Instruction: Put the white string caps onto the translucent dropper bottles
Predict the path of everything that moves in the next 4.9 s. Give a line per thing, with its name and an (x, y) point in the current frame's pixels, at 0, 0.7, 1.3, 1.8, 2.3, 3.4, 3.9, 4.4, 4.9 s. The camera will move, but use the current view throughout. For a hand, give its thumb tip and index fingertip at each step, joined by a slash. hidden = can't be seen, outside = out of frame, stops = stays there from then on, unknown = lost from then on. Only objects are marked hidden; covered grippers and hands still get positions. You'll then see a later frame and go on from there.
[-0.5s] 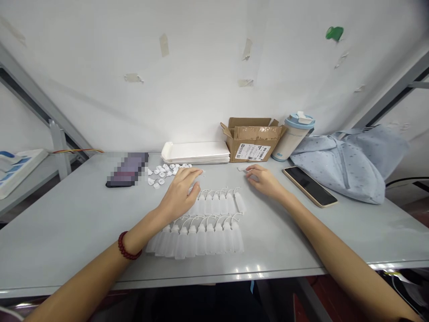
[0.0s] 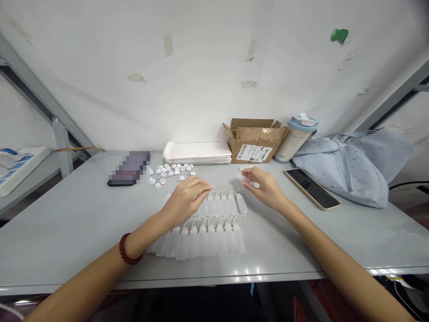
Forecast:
translucent dropper bottle: (252, 183) (225, 198) (227, 199) (227, 197) (230, 203) (251, 243) (248, 240) stops
thin white string tether: (212, 188) (218, 193) (223, 196) (219, 183) (221, 174) hidden hidden (243, 217) (243, 217)
left hand: (209, 190)/(215, 192) (215, 196)/(220, 197) (219, 202)/(228, 202) (216, 200)/(226, 196) (227, 214)/(235, 192) (253, 254)/(252, 238) (248, 247)/(250, 231) (193, 171)/(196, 170) (192, 174)/(197, 170)
right hand: (243, 183)/(241, 176) (225, 206)/(221, 192) (223, 206)/(225, 198) (226, 203)/(228, 197) (232, 194)/(224, 195) (254, 236)/(267, 243) (253, 240)/(263, 244) (251, 169)/(246, 167) (248, 174)/(241, 168)

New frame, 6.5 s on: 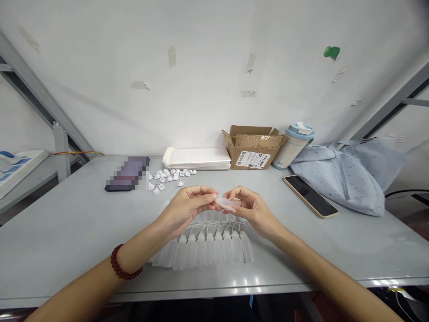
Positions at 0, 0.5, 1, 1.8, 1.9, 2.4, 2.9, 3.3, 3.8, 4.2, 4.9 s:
translucent dropper bottle: (229, 204) (230, 202) (227, 204) (234, 191) (231, 194) (222, 201) (226, 205) (228, 205) (227, 206) stops
thin white string tether: (217, 199) (218, 198) (215, 197) (218, 180) (215, 182) (202, 208) (211, 194) (213, 195) (217, 200) (212, 197) (208, 199)
white needle cap: (180, 183) (180, 183) (180, 183) (186, 181) (195, 180) (211, 200) (217, 202) (219, 203) stops
left hand: (218, 194)/(221, 197) (221, 199)/(221, 198) (222, 206)/(222, 210) (190, 183)/(189, 185) (198, 184)/(197, 183) (215, 206)/(215, 203) (219, 207)/(220, 206) (220, 207)/(222, 208) (220, 209)/(222, 210) (221, 200)/(216, 221) (224, 207)/(222, 220)
right hand: (227, 209)/(232, 202) (229, 202)/(230, 200) (226, 207)/(215, 200) (233, 196)/(228, 193) (232, 200)/(226, 198) (227, 202)/(221, 205) (227, 199)/(227, 202) (228, 197)/(228, 202) (230, 196)/(228, 201) (230, 199)/(227, 203) (228, 198)/(226, 204)

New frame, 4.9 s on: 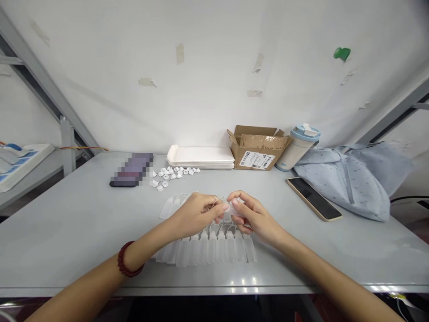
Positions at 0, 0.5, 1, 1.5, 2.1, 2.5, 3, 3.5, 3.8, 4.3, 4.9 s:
translucent dropper bottle: (231, 207) (232, 202) (232, 203) (230, 203) (231, 204) (233, 203) (233, 203) (246, 180) (243, 180) (245, 182) (244, 175)
thin white string tether: (213, 198) (210, 199) hidden hidden hidden (215, 213) hidden hidden hidden hidden hidden
white needle cap: (225, 206) (222, 200) (222, 202) (222, 203) (223, 203) (223, 204) (223, 203) (237, 175) (235, 178) (236, 179) (237, 174)
white needle cap: (165, 183) (165, 183) (165, 183) (165, 183) (165, 183) (165, 183) (165, 183) (165, 184) (165, 184) (166, 186) (177, 180)
left hand: (229, 206)/(226, 219) (226, 203)/(225, 208) (226, 199)/(219, 219) (227, 204)/(219, 216) (225, 201)/(223, 218) (228, 197)/(217, 221) (229, 205)/(224, 219) (172, 173)/(174, 174) (163, 185)/(167, 181) (165, 185)/(167, 188) (179, 180)/(179, 182)
right hand: (233, 198)/(230, 204) (237, 203)/(230, 204) (234, 204)/(228, 204) (236, 199)/(233, 210) (238, 196)/(233, 205) (233, 206)/(229, 200) (233, 203)/(230, 203) (247, 181)/(244, 173) (245, 182)/(241, 175) (246, 184)/(244, 183) (247, 183)/(246, 176)

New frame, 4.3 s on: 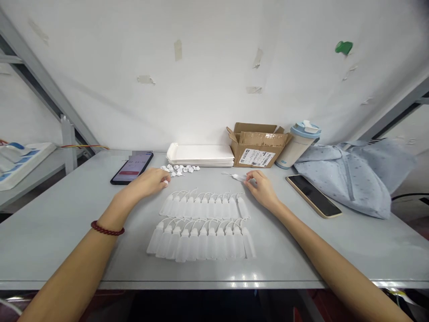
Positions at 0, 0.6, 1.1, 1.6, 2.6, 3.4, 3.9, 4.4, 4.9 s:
translucent dropper bottle: (243, 207) (243, 207) (243, 207) (241, 199) (232, 204) stops
white needle cap: (166, 183) (177, 177) (189, 181) (193, 182) (218, 197) (220, 199) stops
left hand: (165, 183)/(167, 185) (178, 178)/(179, 179) (194, 180)/(187, 186) (200, 185)/(193, 184) (223, 201)/(224, 199) (222, 202)/(228, 200) (224, 201)/(225, 197) (223, 199)/(225, 202) (223, 202)/(223, 206)
right hand: (246, 181)/(244, 181) (247, 180)/(245, 174) (243, 205)/(257, 209) (240, 202)/(253, 207) (229, 207)/(232, 204) (228, 209)/(226, 199) stops

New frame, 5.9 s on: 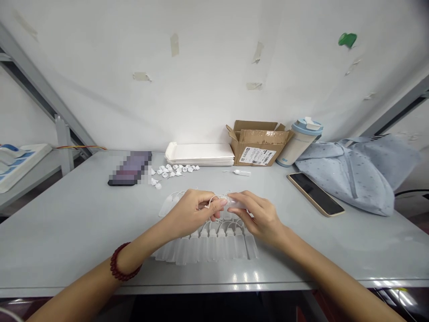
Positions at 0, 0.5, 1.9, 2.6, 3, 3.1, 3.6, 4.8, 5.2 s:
translucent dropper bottle: (234, 204) (236, 203) (239, 206) (234, 195) (245, 177) (245, 176) (245, 176) (243, 170) (243, 170)
white needle cap: (223, 202) (225, 201) (228, 205) (228, 195) (237, 175) (236, 175) (236, 175) (236, 171) (236, 171)
left hand: (226, 200)/(219, 219) (225, 206)/(220, 217) (229, 204)/(221, 226) (218, 200)/(218, 201) (158, 184)/(162, 180) (159, 186)/(163, 184) (159, 188)/(165, 189) stops
right hand: (233, 209)/(228, 198) (234, 208)/(228, 198) (234, 213)/(229, 202) (236, 194)/(230, 199) (247, 179)/(244, 175) (248, 180)/(245, 175) (249, 179)/(250, 178) (244, 182)/(240, 182) (235, 207)/(245, 213)

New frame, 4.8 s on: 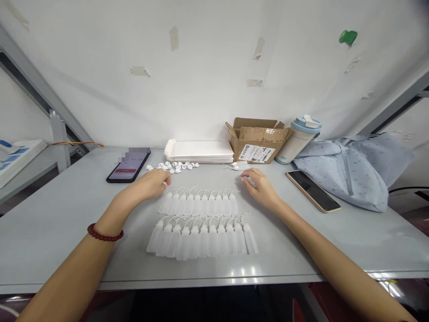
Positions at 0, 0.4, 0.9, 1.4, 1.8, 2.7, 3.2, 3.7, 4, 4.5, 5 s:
translucent dropper bottle: (233, 204) (234, 204) (236, 192) (231, 197) stops
white needle cap: (165, 183) (165, 184) (172, 174) (222, 194) (217, 189) (218, 192) stops
left hand: (161, 186)/(167, 187) (160, 186)/(167, 185) (172, 175)/(175, 175) (223, 197)/(227, 194) (220, 190)/(218, 188) (221, 194)/(219, 193) (221, 190)/(219, 193) (221, 195)/(219, 198) (222, 195)/(222, 195) (219, 198)/(224, 193) (222, 195)/(221, 200)
right hand: (243, 179)/(240, 179) (234, 204)/(244, 209) (235, 195)/(246, 201) (227, 201)/(229, 198) (228, 203)/(228, 198) (229, 205)/(229, 200) (230, 199)/(229, 206) (231, 196)/(231, 211) (232, 192)/(234, 213) stops

